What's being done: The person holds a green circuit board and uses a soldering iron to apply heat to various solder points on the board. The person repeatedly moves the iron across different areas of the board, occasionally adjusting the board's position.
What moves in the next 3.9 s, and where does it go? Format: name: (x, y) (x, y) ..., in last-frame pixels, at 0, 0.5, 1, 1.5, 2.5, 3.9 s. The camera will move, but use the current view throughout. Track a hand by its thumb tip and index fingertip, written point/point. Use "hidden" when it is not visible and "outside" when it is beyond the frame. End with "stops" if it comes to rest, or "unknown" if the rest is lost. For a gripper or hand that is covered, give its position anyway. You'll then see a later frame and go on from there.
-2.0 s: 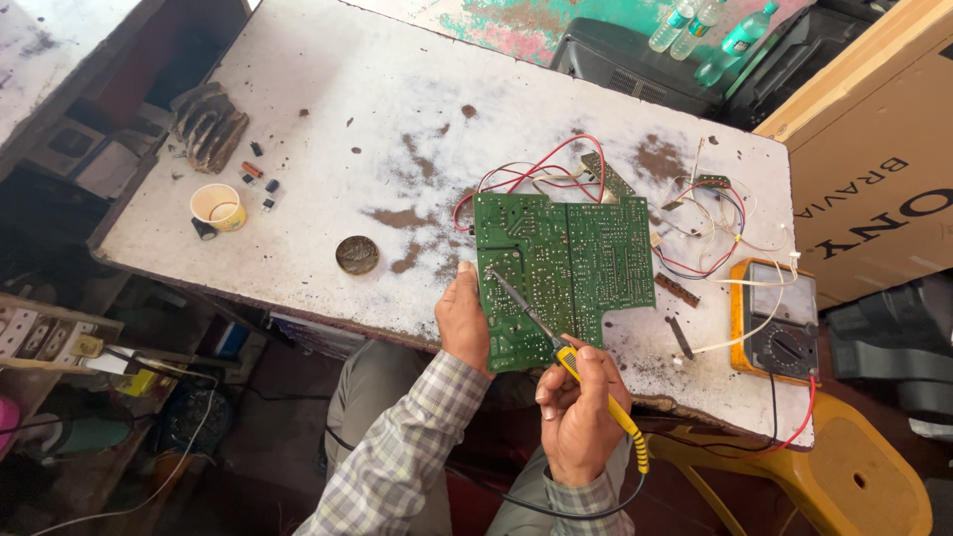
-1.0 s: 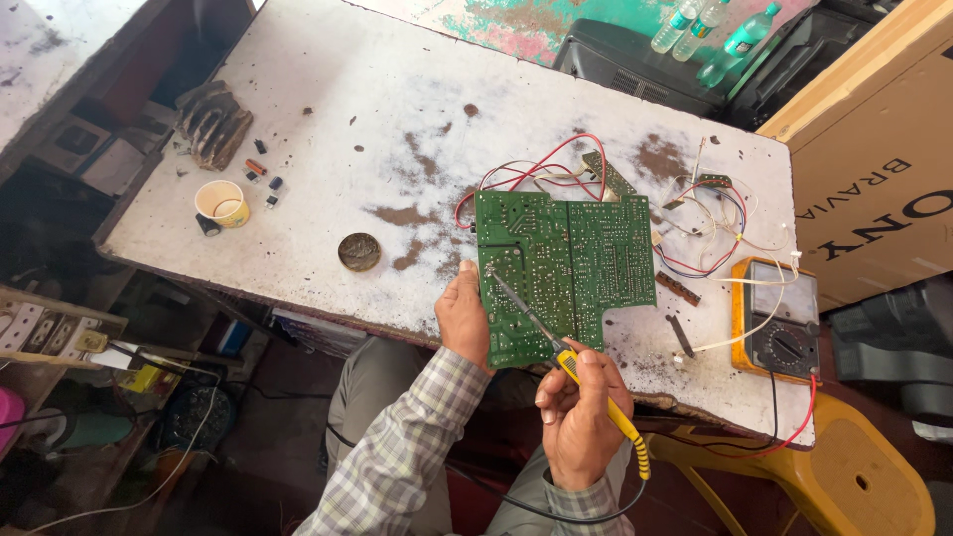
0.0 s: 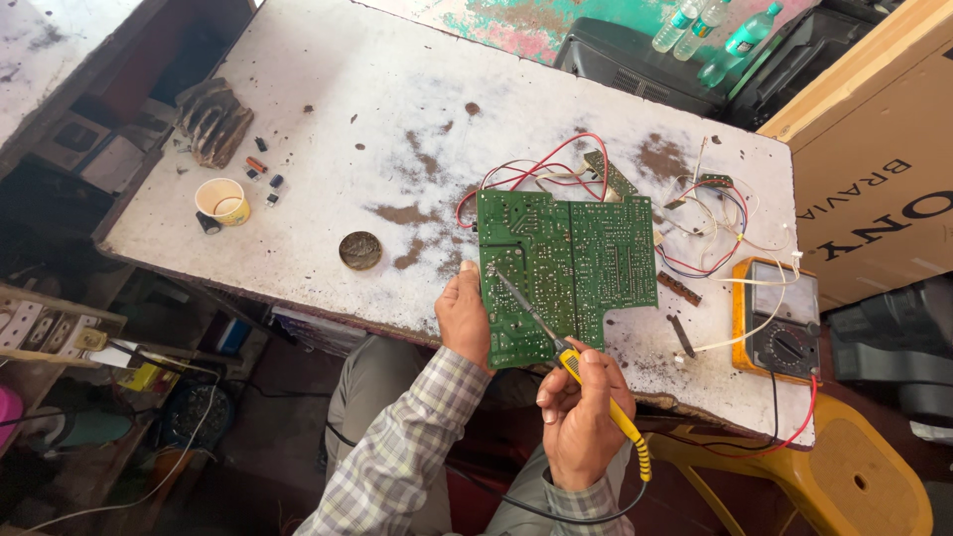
yellow-handled soldering iron: (570, 359) (568, 353) (568, 353) (572, 365) (566, 371) (610, 387)
right hand: (597, 356)/(571, 345) (595, 347)/(569, 339) (593, 349)/(569, 340) (596, 359)/(572, 350) (590, 364)/(566, 355) (643, 387)/(610, 370)

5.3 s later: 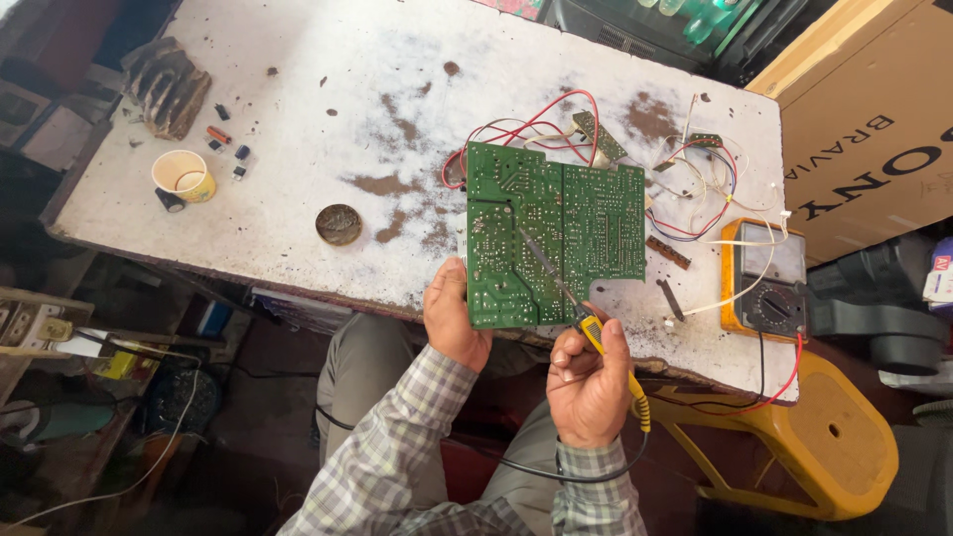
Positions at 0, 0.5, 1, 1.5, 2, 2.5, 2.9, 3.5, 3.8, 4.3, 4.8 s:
yellow-handled soldering iron: (591, 328) (591, 326) (569, 331) (566, 333) (566, 335) (566, 337) (565, 327) (566, 313) (567, 312) (564, 326) (563, 338)
left hand: (454, 260)/(474, 259) (455, 257)/(475, 260) (450, 240)/(483, 240) (449, 239)/(480, 234) (454, 234)/(487, 236) (453, 239)/(486, 241) (459, 229)/(489, 234) (455, 217)/(489, 225) (456, 215)/(490, 227) (457, 223)/(490, 227) (451, 232)/(488, 236)
right hand: (620, 324)/(587, 311) (620, 324)/(586, 309) (594, 327)/(568, 316) (591, 328)/(567, 318) (588, 329)/(565, 321) (588, 333)/(565, 325) (584, 321)/(564, 316) (582, 306)/(567, 297) (579, 295)/(561, 281) (581, 322)/(570, 310) (585, 335)/(567, 320)

